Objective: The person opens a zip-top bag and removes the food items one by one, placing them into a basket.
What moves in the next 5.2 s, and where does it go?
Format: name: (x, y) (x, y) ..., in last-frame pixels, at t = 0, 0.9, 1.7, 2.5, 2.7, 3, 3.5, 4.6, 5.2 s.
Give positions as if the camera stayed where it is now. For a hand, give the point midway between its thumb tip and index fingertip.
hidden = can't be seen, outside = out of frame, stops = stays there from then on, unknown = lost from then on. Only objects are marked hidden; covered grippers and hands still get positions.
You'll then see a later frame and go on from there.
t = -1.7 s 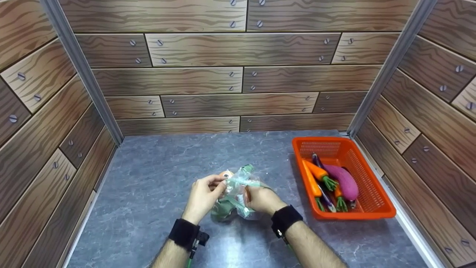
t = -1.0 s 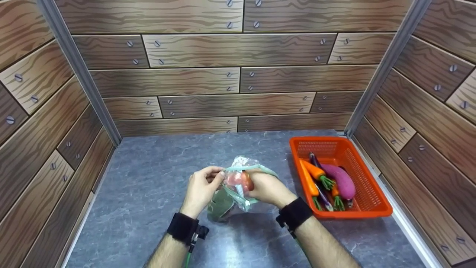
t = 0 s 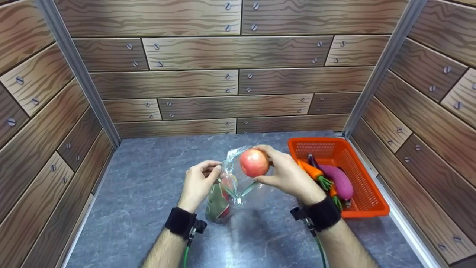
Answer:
pinkish-red apple: (254, 162) (301, 156) (320, 175) (321, 195) (322, 197) (322, 199) (329, 201) stops
right hand: (259, 167) (304, 159) (321, 178) (322, 197) (322, 200) (323, 192) (312, 170) (269, 170) (255, 177)

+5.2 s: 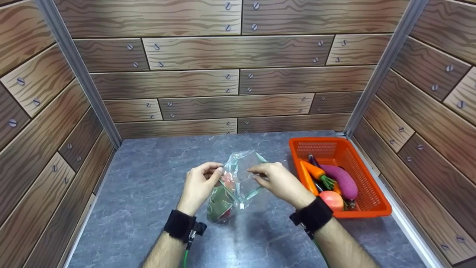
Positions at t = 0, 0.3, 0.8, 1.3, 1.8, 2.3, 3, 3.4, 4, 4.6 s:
clear zip-top bag with green trim: (237, 185) (236, 185) (231, 187) (227, 189) (225, 191) (225, 191) (227, 194) (228, 195) (232, 191) (238, 185)
yellow and red peach: (227, 183) (227, 183) (227, 183) hidden hidden hidden hidden hidden (233, 182) (235, 176)
bright red fruit: (224, 212) (224, 212) (224, 212) (224, 212) (224, 212) (224, 212) (224, 212) (224, 212) (231, 214) (237, 211)
left hand: (231, 171) (230, 169) (228, 170) (225, 172) (221, 174) (219, 178) (219, 182) (221, 182) (222, 176) (223, 170)
right hand: (256, 177) (252, 177) (245, 185) (245, 190) (243, 197) (241, 195) (242, 194) (244, 195) (248, 189) (242, 179)

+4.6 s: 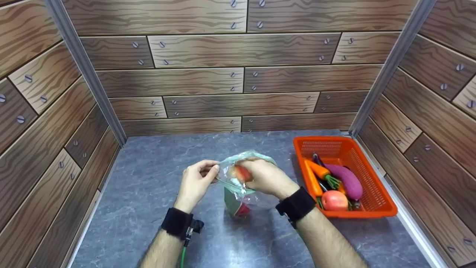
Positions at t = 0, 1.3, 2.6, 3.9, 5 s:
clear zip-top bag with green trim: (242, 184) (244, 176) stops
yellow and red peach: (239, 174) (269, 146) (324, 153) (356, 170) (339, 168)
left hand: (227, 169) (227, 157) (226, 159) (226, 161) (228, 162)
right hand: (246, 178) (277, 152) (328, 155) (361, 170) (347, 160)

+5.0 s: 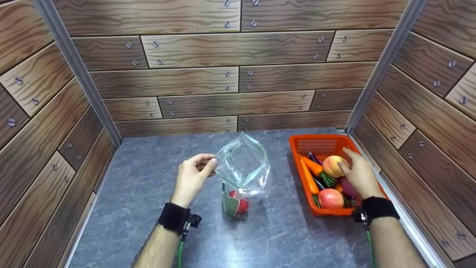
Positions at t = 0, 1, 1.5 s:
right hand: (343, 158) (292, 142) (264, 156)

